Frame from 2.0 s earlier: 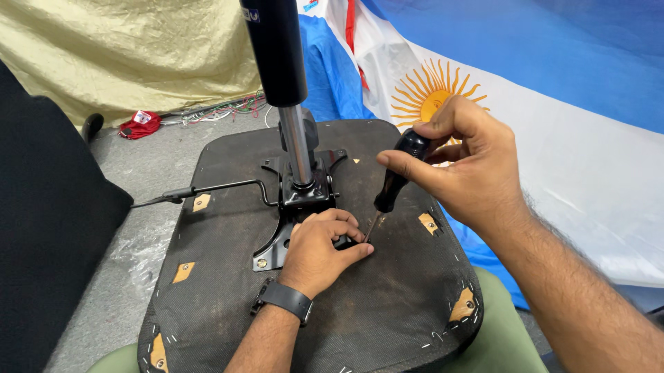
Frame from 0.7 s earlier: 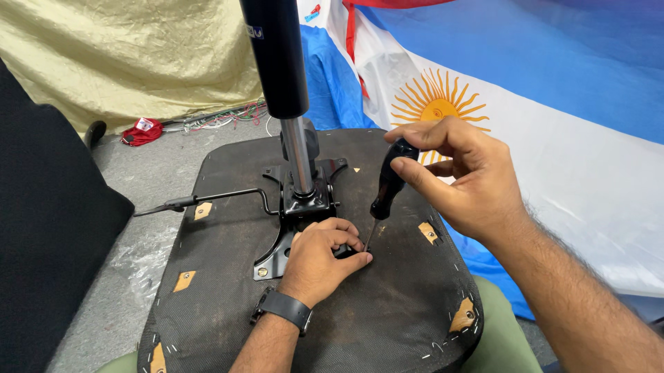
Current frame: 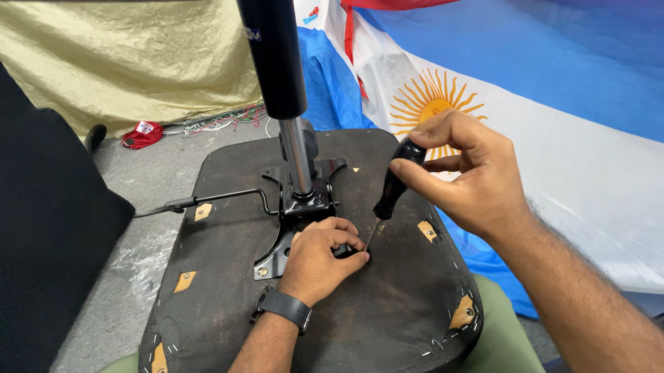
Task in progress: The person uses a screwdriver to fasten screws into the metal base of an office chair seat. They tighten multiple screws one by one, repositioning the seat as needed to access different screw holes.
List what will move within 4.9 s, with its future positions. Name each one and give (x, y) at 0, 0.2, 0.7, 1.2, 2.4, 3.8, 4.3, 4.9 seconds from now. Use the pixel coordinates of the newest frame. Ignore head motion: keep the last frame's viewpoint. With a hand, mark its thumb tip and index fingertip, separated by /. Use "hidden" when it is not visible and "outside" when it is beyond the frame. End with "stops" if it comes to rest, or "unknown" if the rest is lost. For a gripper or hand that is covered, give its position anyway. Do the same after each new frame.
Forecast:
right hand: (401, 169)/(425, 152) (397, 162)/(425, 148) (394, 158)/(429, 146) (412, 175)/(430, 162) (403, 166)/(427, 158) (403, 163)/(428, 151) (396, 163)/(427, 153) (394, 152)/(432, 145)

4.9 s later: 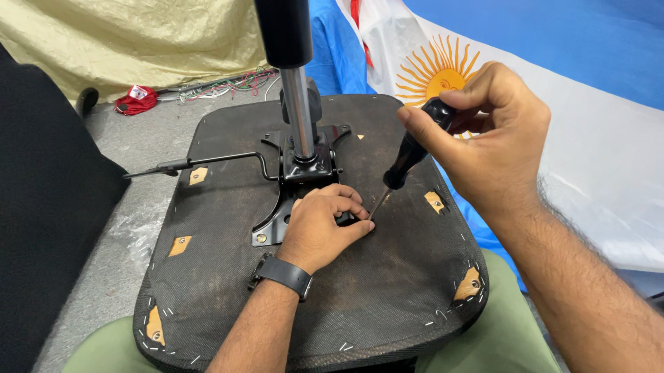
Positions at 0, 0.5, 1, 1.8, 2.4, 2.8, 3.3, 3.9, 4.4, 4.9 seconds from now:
black-handled screwdriver: (407, 157) (405, 156) (405, 158) (393, 156) (393, 156) (395, 157) (387, 156) (408, 154) (416, 153) (436, 164)
small metal screw: hidden hidden (366, 224) hidden hidden hidden hidden hidden (353, 234) (353, 234)
left hand: (373, 228)/(364, 222) (368, 228)/(363, 221) (364, 227)/(363, 219) (370, 227)/(362, 221) (367, 228)/(362, 220) (366, 229)/(361, 220) (364, 227)/(361, 219) (366, 230)/(362, 216) (368, 238)/(364, 212) (340, 215)/(343, 219)
right hand: (407, 108)/(451, 100) (401, 109)/(446, 100) (408, 113)/(441, 107) (406, 121)/(424, 110) (387, 122)/(421, 99) (391, 118)/(433, 101) (383, 127)/(417, 104) (407, 118)/(459, 106) (414, 138)/(454, 87) (420, 146)/(441, 84)

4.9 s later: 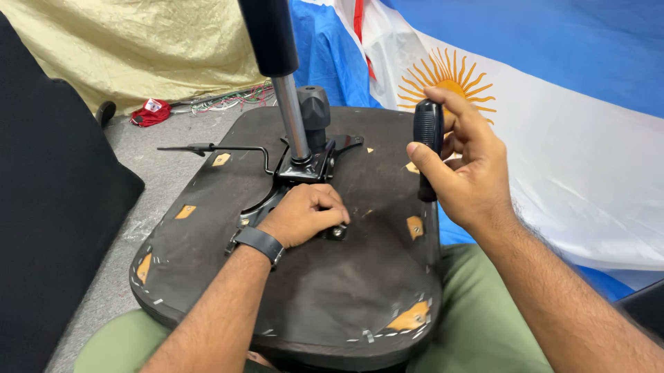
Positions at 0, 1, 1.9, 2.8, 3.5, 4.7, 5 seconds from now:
black-handled screwdriver: (427, 166) (408, 208) (440, 200) (426, 236) (412, 240) (450, 175) (461, 181)
office chair seat with metal base: (301, 207) (302, 204) (298, 196) (280, 192) (285, 200) (288, 206) (296, 208)
left hand: (342, 217)/(344, 221) (297, 217)/(281, 210) (301, 214)/(272, 163) (301, 208)/(259, 160) (287, 206)/(257, 164) (196, 214)/(143, 235) (190, 211)/(181, 228)
right hand: (412, 149)/(429, 92) (396, 221)/(402, 213) (418, 222)/(453, 198) (390, 207)/(401, 220) (380, 230)/(393, 229) (407, 151)/(419, 160) (421, 157)/(433, 165)

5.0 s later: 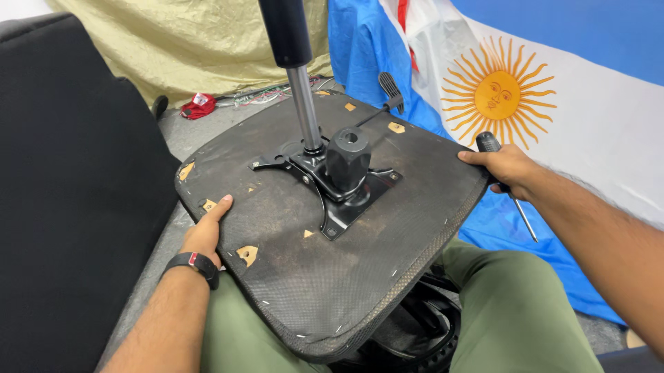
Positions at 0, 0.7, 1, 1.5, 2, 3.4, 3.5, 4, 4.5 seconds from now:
black-handled screwdriver: (505, 184) (558, 234) (554, 226) (562, 241) (505, 166) (446, 206) stops
office chair seat with metal base: (327, 202) (355, 220) (361, 216) (367, 221) (370, 217) (362, 222) stops
left hand: (228, 198)/(220, 213) (249, 180)/(251, 195) (247, 190)/(256, 200) (245, 182)/(255, 196) (239, 183)/(234, 199) (324, 227)/(320, 224) (324, 228)/(321, 226) (325, 227)/(322, 229) (329, 229)/(329, 225)
right hand: (461, 156)/(474, 166) (498, 223)/(524, 238) (487, 198)/(500, 211) (495, 194)/(495, 218) (463, 172)/(481, 189) (416, 213)/(416, 201) (415, 218)/(412, 203) (426, 218)/(414, 202) (429, 213)/(419, 193)

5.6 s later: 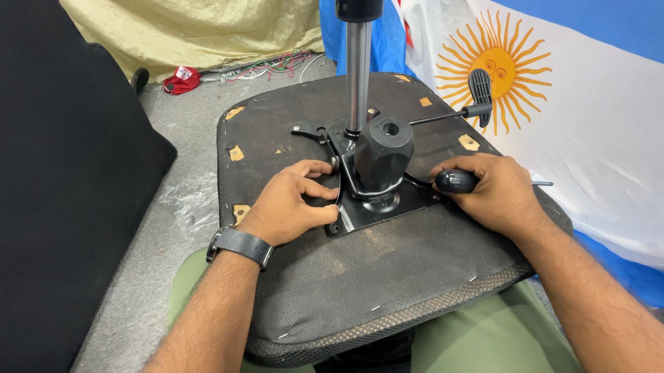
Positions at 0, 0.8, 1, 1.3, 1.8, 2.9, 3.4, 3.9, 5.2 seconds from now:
black-handled screwdriver: (469, 182) (469, 185) (468, 186) (471, 184) (469, 184) (464, 194) (461, 196) outside outside
office chair seat with metal base: (376, 197) (375, 197) (376, 197) (376, 197) (372, 197) (371, 200) (362, 198) (365, 192) (358, 184)
left hand: (332, 214)/(338, 196) (338, 214)/(340, 198) (341, 212)/(340, 200) (337, 214)/(339, 197) (334, 214)/(337, 197) (331, 213)/(337, 200) (330, 212)/(334, 196) (456, 223)/(421, 193) outside
right hand: (443, 188)/(438, 173) (451, 189)/(441, 176) (453, 192)/(443, 176) (451, 189)/(442, 173) (450, 190)/(440, 177) (447, 198)/(439, 183) (447, 202)/(438, 184) (634, 243)/(635, 239) outside

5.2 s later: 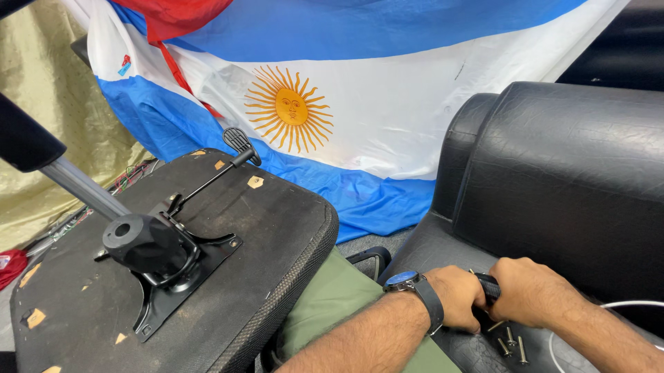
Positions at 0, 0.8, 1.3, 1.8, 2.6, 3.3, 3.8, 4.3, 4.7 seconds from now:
black-handled screwdriver: (490, 288) (490, 267) (404, 226) (256, 269) (218, 292) (240, 257) (282, 228) stops
office chair seat with metal base: (176, 264) (176, 264) (176, 264) (176, 264) (176, 264) (207, 271) (216, 266) (228, 263) (228, 263)
small metal screw: hidden hidden (371, 239) (220, 282) (180, 322) (184, 340) (181, 324) (178, 310) (185, 315)
left hand: (475, 332)/(483, 314) (470, 307)/(468, 282) (365, 255)/(376, 230) (213, 295)/(222, 279) (184, 330)/(193, 319) (196, 349)/(192, 332) (180, 333)/(184, 321) (172, 312)/(176, 303) (176, 313)/(179, 305)
right hand: (497, 316)/(501, 306) (486, 291)/(492, 288) (372, 247)/(378, 243) (226, 291)/(228, 281) (184, 326)/(198, 311) (232, 286)/(240, 257) (240, 238)/(242, 221) stops

